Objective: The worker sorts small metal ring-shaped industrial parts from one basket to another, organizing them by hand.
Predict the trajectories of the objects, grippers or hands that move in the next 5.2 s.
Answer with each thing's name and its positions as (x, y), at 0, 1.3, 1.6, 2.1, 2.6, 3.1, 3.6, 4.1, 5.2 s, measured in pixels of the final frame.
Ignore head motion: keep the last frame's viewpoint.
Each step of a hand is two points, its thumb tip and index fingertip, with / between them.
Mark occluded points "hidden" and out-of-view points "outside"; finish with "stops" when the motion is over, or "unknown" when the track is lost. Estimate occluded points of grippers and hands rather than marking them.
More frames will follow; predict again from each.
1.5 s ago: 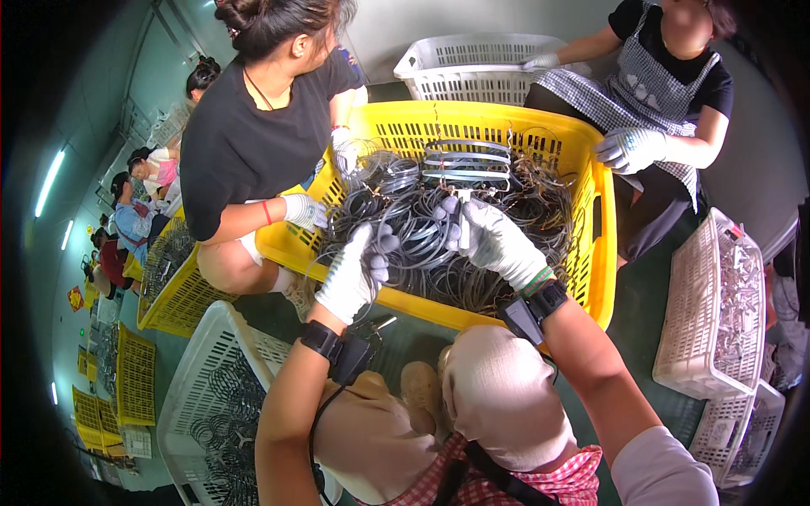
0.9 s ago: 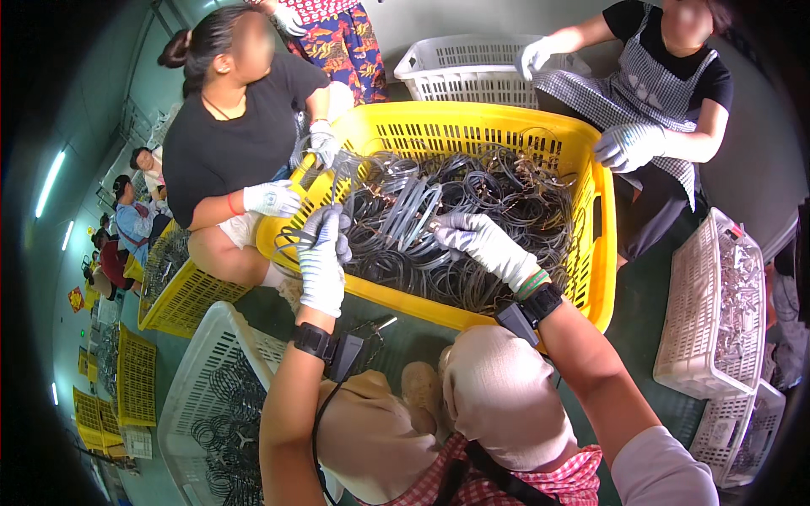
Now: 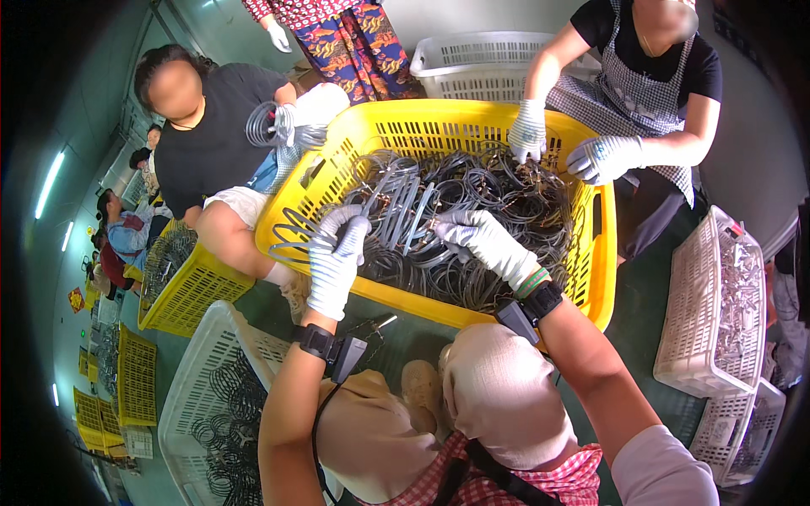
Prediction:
metal clip rack loaded with rings: (400, 211) (406, 203) (407, 201) (407, 203) (404, 202) (404, 204) (475, 176) (508, 185) (393, 228)
bunch of grey metal rings: (301, 238) (290, 236) (294, 242) (297, 239) (301, 240) (302, 244) (337, 270) (395, 263) (295, 275)
left hand: (361, 221)/(361, 217) (357, 238)/(349, 228) (359, 228)/(358, 226) (354, 223)/(352, 200) (365, 224)/(366, 213) (369, 229)/(368, 222) (396, 239)/(409, 261) (427, 244)/(436, 247) (333, 218)/(339, 212)
right hand: (440, 230)/(434, 229) (455, 213)/(444, 224) (456, 211)/(443, 223) (450, 214)/(442, 220) (447, 217)/(431, 234) (448, 218)/(432, 234) (450, 215)/(442, 227) (454, 216)/(447, 224) (435, 249)/(426, 242)

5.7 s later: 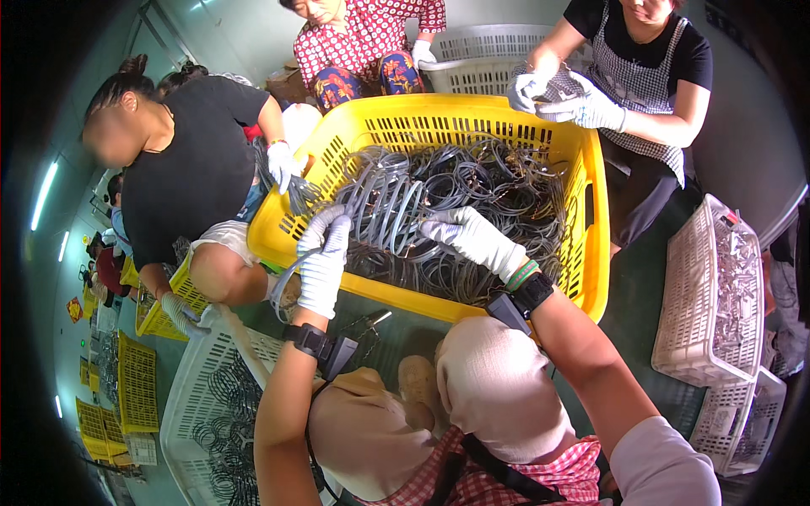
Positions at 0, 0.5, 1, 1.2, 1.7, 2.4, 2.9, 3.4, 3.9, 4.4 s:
metal clip rack loaded with rings: (385, 213) (394, 193) (389, 199) (390, 198) (391, 203) (391, 203) (394, 199) (394, 198) (400, 203) (432, 168)
bunch of grey metal rings: (291, 278) (294, 278) (298, 278) (299, 278) (298, 283) (295, 285) (298, 287) (305, 288) hidden hidden
left hand: (344, 220)/(346, 214) (347, 218)/(348, 213) (342, 221)/(345, 210) (344, 220)/(345, 210) (338, 227)/(339, 215) (344, 229)/(340, 207) (351, 229)/(348, 203) (348, 228)/(348, 210) (369, 228)/(361, 204) (362, 207)/(352, 193)
right hand: (429, 231)/(423, 234) (440, 209)/(428, 226) (438, 210)/(425, 234) (440, 210)/(424, 236) (443, 212)/(426, 240) (443, 210)/(433, 241) (446, 211)/(431, 241) (444, 208)/(429, 240) (450, 207)/(439, 240) (458, 199)/(439, 210)

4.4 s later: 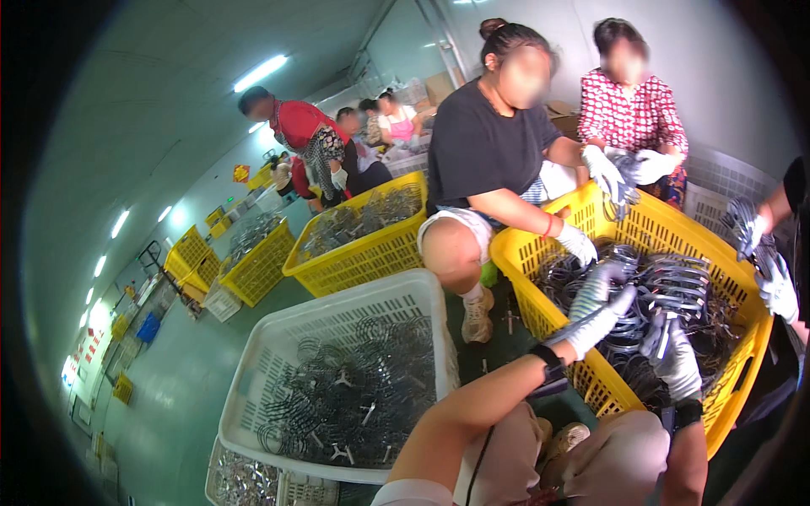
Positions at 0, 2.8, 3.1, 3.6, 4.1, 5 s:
bunch of grey metal rings: hidden (601, 320) hidden hidden hidden (631, 301)
left hand: (630, 289)/(625, 273) (615, 235)/(634, 237) (601, 268)/(610, 270) (599, 272)/(612, 278) (617, 299)/(620, 292) (631, 304)/(633, 295)
right hand: (678, 320)/(661, 320) (690, 352)/(691, 349) (649, 363)/(648, 344) (612, 359)/(612, 342) (660, 317)/(651, 313) (695, 309)/(682, 313)

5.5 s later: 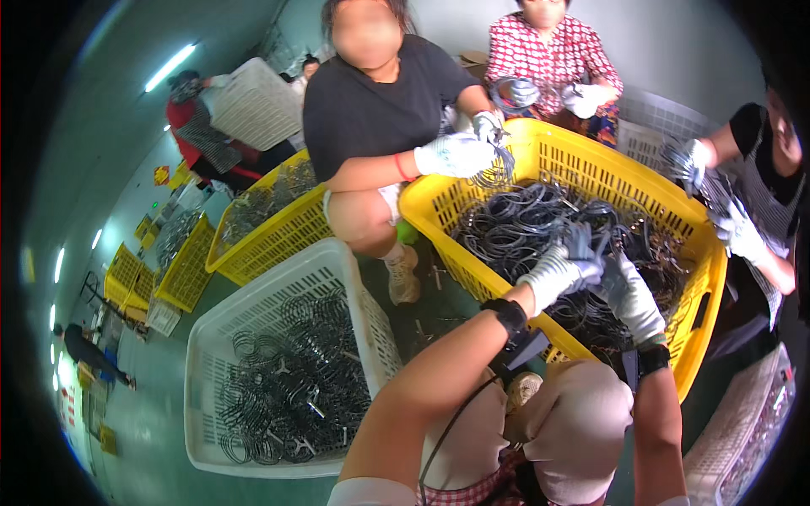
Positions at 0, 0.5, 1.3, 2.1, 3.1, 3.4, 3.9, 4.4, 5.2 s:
bunch of grey metal rings: (576, 247) (563, 234) (561, 261) (510, 230) (544, 244) (555, 249) (540, 219) (577, 216) (539, 231)
metal clip rack with wavy prongs: hidden hidden hidden (637, 256) (627, 266) (621, 281) (587, 255) (581, 303) (602, 273)
left hand: (599, 270)/(601, 263) (595, 245)/(595, 245) (570, 258)/(584, 257) (533, 220)/(535, 213) (572, 243)/(570, 241) (578, 241)/(580, 240) (581, 237)/(582, 236) (595, 249)/(600, 247) (559, 221)/(560, 226)
right hand: (627, 259)/(609, 257) (632, 259)/(621, 254) (598, 281)/(587, 271) (671, 214)/(667, 216) (653, 220)/(639, 226) (649, 236)/(637, 240) (613, 263)/(605, 250) (589, 283)/(571, 294) (608, 274)/(606, 257)

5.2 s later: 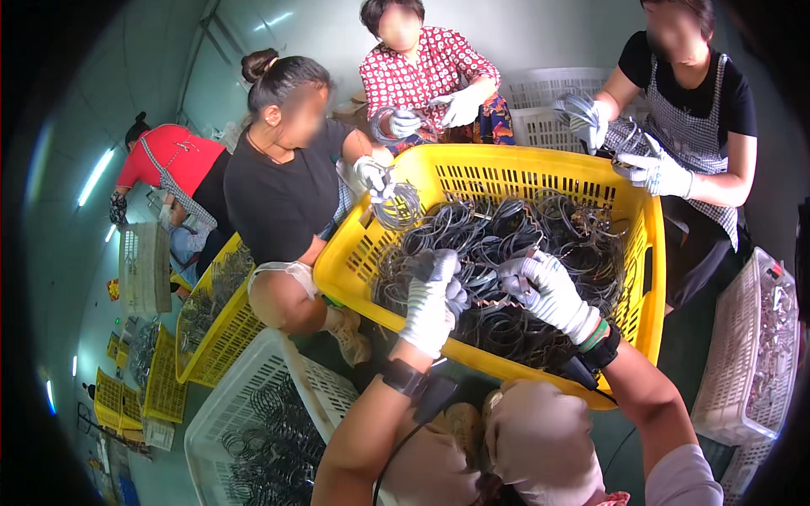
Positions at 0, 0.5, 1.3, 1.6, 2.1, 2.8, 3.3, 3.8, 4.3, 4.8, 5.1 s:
bunch of grey metal rings: (428, 272) (448, 265) (418, 266) (426, 285) (428, 267) (433, 278) (443, 255) (439, 267) (435, 274) (443, 286) (453, 284)
metal clip rack with wavy prongs: (509, 288) (559, 238) (554, 239) (510, 312) (526, 285) (545, 289) (503, 358) (497, 362) (500, 354) (530, 264) (524, 281)
left hand: (445, 254)/(449, 259) (469, 246)/(478, 251) (438, 245)/(446, 253) (456, 271)/(458, 272) (458, 259)/(463, 271) (451, 264)/(461, 276) (462, 272)/(468, 268) (459, 263)/(467, 270) (447, 268)/(455, 274) (414, 263)/(434, 276) (476, 301)/(487, 295)
right hand: (515, 287)/(508, 271) (550, 253)/(547, 242) (541, 247)/(530, 263) (506, 307)/(498, 318) (522, 288)/(507, 288) (539, 264)/(523, 276) (514, 347)/(499, 369) (500, 355)/(501, 383) (510, 365)/(485, 342) (516, 291)/(502, 282) (515, 276)/(499, 287)

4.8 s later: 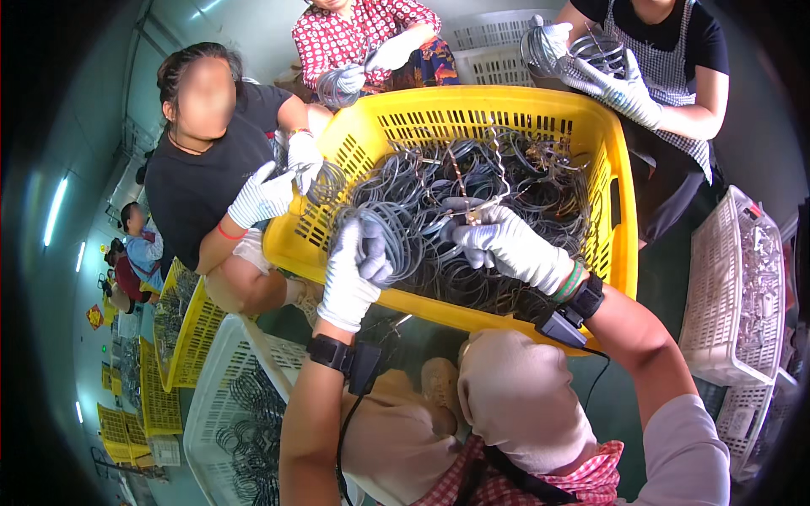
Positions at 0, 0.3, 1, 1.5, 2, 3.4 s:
bunch of grey metal rings: (382, 240) (391, 236) (406, 208) (392, 221) (351, 248) (349, 235)
metal clip rack with wavy prongs: (473, 202) (471, 223) (506, 194) (507, 183) (462, 206) (475, 196)
left hand: (348, 220)/(371, 231) (418, 251)/(432, 244) (404, 198)/(412, 203) (403, 211)/(413, 221) (363, 228)/(378, 222) (415, 232)/(408, 229)
right hand: (461, 235)/(445, 227) (460, 219)/(445, 233) (523, 178)/(502, 170) (515, 171)/(500, 165) (468, 224)/(470, 219) (486, 203)/(481, 190)

